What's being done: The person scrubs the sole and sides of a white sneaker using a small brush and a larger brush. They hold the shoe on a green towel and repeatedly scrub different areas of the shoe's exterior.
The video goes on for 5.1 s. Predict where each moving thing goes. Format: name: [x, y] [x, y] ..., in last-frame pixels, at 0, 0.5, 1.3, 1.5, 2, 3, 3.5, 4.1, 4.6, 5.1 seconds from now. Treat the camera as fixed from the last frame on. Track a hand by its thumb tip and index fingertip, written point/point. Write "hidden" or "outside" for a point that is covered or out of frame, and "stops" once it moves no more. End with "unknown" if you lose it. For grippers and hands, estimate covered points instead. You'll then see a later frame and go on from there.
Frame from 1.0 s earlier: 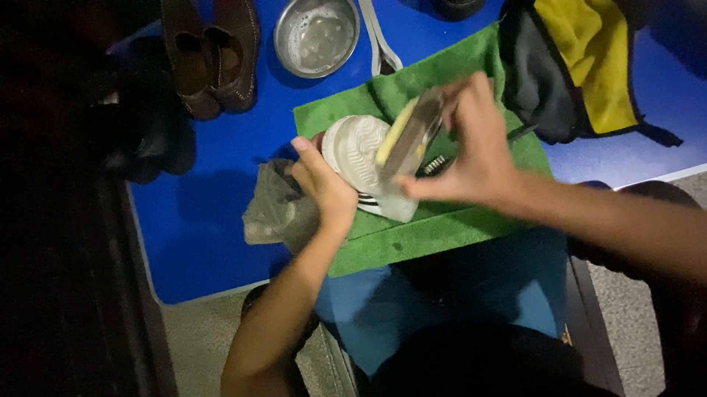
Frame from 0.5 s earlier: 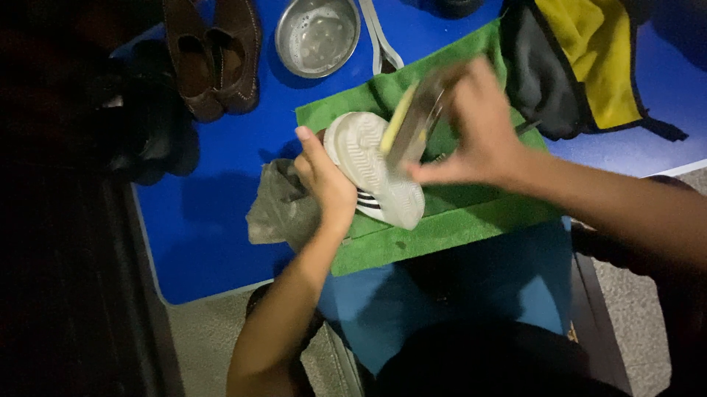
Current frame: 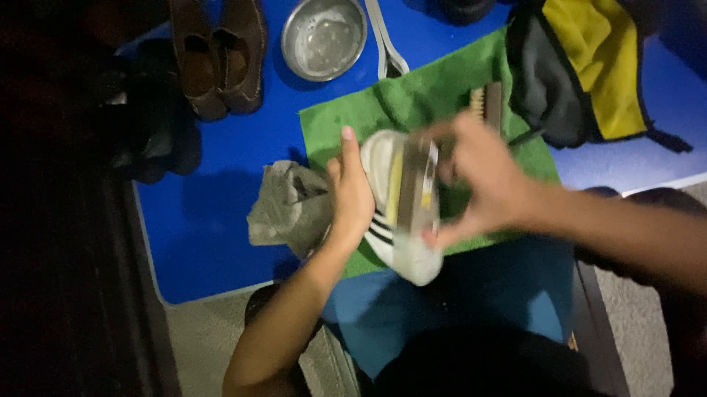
white sneaker with black stripes: [393, 212] [390, 217] [389, 213] [397, 205] [398, 206] [385, 200] [379, 195] [392, 217] [396, 210] [389, 209]
large wooden brush with yellow bristles: [412, 187] [409, 196] [405, 175] [418, 133] [417, 136] [410, 159] [409, 162] [412, 162] [420, 147] [407, 184]
left hand: [342, 128]/[353, 149] [362, 129]/[370, 153] [357, 126]/[362, 144] [352, 125]/[356, 146] [361, 123]/[370, 152] [333, 127]/[341, 143] [319, 130]/[340, 142] [352, 133]/[357, 156] [353, 139]/[366, 181] [341, 138]/[357, 179]
right hand: [423, 233]/[451, 170] [415, 229]/[432, 173] [406, 218]/[437, 162] [413, 200]/[435, 130] [415, 197]/[442, 137] [413, 199]/[437, 140] [409, 203]/[439, 142] [415, 223]/[440, 161] [414, 202]/[445, 145] [409, 223]/[432, 160]

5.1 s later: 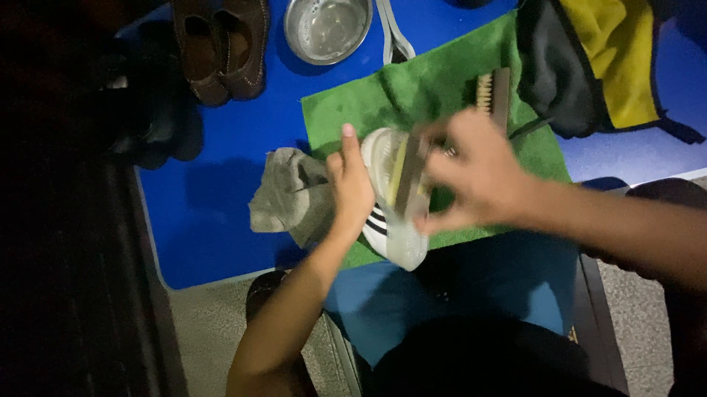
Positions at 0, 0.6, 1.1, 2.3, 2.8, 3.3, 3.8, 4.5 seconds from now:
large wooden brush with yellow bristles: [411, 176] [421, 145] [428, 140] [409, 178] [411, 193] [434, 129] [439, 139] [419, 155]
left hand: [345, 130]/[360, 171] [336, 130]/[359, 170] [337, 131]/[360, 170] [376, 136]/[375, 152] [377, 125]/[371, 139] [351, 123]/[353, 143] [346, 127]/[349, 145] [358, 124]/[366, 165]
right hand: [412, 216]/[436, 153] [409, 195]/[446, 138] [414, 192]/[446, 138] [414, 215]/[430, 154] [408, 226]/[424, 174] [418, 179]/[452, 132] [424, 176]/[463, 123] [411, 183]/[448, 133]

